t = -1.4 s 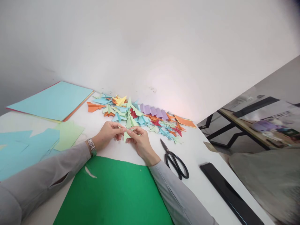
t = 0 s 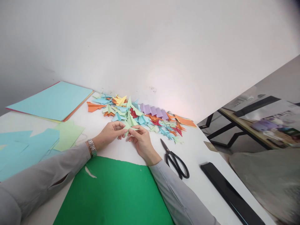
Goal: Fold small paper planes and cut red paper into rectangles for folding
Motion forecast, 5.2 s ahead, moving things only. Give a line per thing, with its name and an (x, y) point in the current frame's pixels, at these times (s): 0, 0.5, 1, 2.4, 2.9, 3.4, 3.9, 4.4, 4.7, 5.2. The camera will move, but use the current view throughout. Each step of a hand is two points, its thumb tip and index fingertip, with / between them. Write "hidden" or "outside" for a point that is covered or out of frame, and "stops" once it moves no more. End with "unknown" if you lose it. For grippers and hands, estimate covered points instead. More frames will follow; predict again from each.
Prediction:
right hand: (129, 129)/(132, 128) (127, 131)/(130, 130) (127, 133)/(130, 131) (127, 132)/(130, 130) (128, 131)/(132, 130) (127, 133)/(131, 133) (127, 132)/(128, 133) (128, 133)/(128, 132) (128, 133)/(130, 134) (130, 131)/(130, 132)

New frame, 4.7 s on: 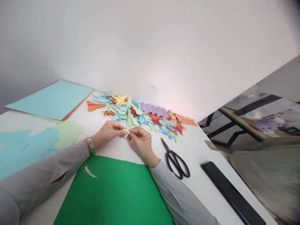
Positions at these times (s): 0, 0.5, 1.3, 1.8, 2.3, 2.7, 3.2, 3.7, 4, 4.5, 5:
left hand: (130, 133)/(128, 133) (129, 132)/(128, 133) (129, 130)/(127, 131) (130, 131)/(128, 131) (130, 131)/(127, 131) (130, 131)/(126, 134) (131, 135)/(127, 131) (131, 135)/(128, 131) (132, 137)/(127, 134) (130, 129)/(126, 135) (128, 126)/(122, 134)
right hand: (128, 132)/(130, 133) (130, 130)/(130, 131) (127, 129)/(128, 129) (127, 130)/(128, 129) (127, 129)/(128, 129) (126, 130)/(128, 131) (127, 130)/(128, 132) (128, 130)/(129, 131) (129, 129)/(130, 129) (126, 131)/(127, 131) (128, 132)/(129, 127)

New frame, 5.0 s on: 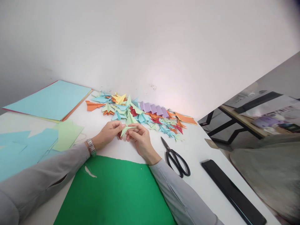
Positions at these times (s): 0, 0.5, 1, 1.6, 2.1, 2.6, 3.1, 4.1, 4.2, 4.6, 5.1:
left hand: (128, 125)/(122, 134) (129, 132)/(126, 137) (130, 129)/(125, 137) (130, 130)/(127, 136) (129, 130)/(125, 136) (129, 129)/(124, 137) (128, 130)/(125, 136) (129, 131)/(126, 135) (129, 131)/(126, 135) stops
right hand: (127, 132)/(129, 127) (127, 133)/(128, 131) (127, 131)/(128, 130) (128, 131)/(128, 132) (129, 130)/(128, 134) (129, 130)/(130, 131) (130, 129)/(129, 132) (129, 129)/(129, 133) (130, 129)/(129, 133) (130, 128)/(128, 133) (127, 129)/(126, 132)

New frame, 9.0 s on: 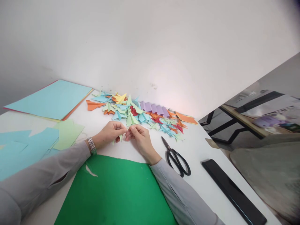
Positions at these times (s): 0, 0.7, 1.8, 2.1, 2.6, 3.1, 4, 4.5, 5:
small light green paper plane: (123, 134) (123, 133) (126, 131) (127, 130) (127, 129) (127, 126) stops
left hand: (128, 131)/(124, 135) (128, 126)/(125, 134) (129, 127)/(127, 130) (130, 130)/(126, 130) (130, 129)/(127, 127) (128, 125)/(126, 123) (129, 127)/(125, 127) (129, 127)/(128, 125) (129, 130)/(126, 126)
right hand: (131, 126)/(128, 132) (131, 125)/(130, 130) (133, 124)/(132, 130) (130, 126)/(130, 131) (130, 127)/(130, 128) (131, 126)/(130, 127) (125, 130)/(129, 127) (128, 129)/(129, 128) (128, 128)/(134, 121)

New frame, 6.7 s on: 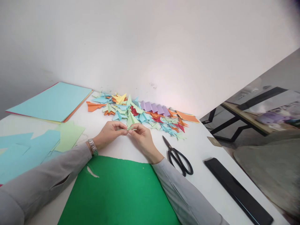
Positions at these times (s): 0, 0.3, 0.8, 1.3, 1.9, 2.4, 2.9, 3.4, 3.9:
left hand: (129, 133)/(127, 130) (129, 132)/(127, 131) (128, 132)/(126, 131) (129, 131)/(125, 130) (130, 129)/(120, 123) (130, 128)/(123, 125) (130, 125)/(128, 131) (130, 127)/(126, 131) (125, 119)/(125, 128)
right hand: (128, 130)/(130, 131) (127, 131)/(131, 131) (127, 129)/(131, 129) (129, 128)/(133, 127) (128, 129)/(131, 127) (129, 128)/(132, 126) (131, 127)/(135, 125) stops

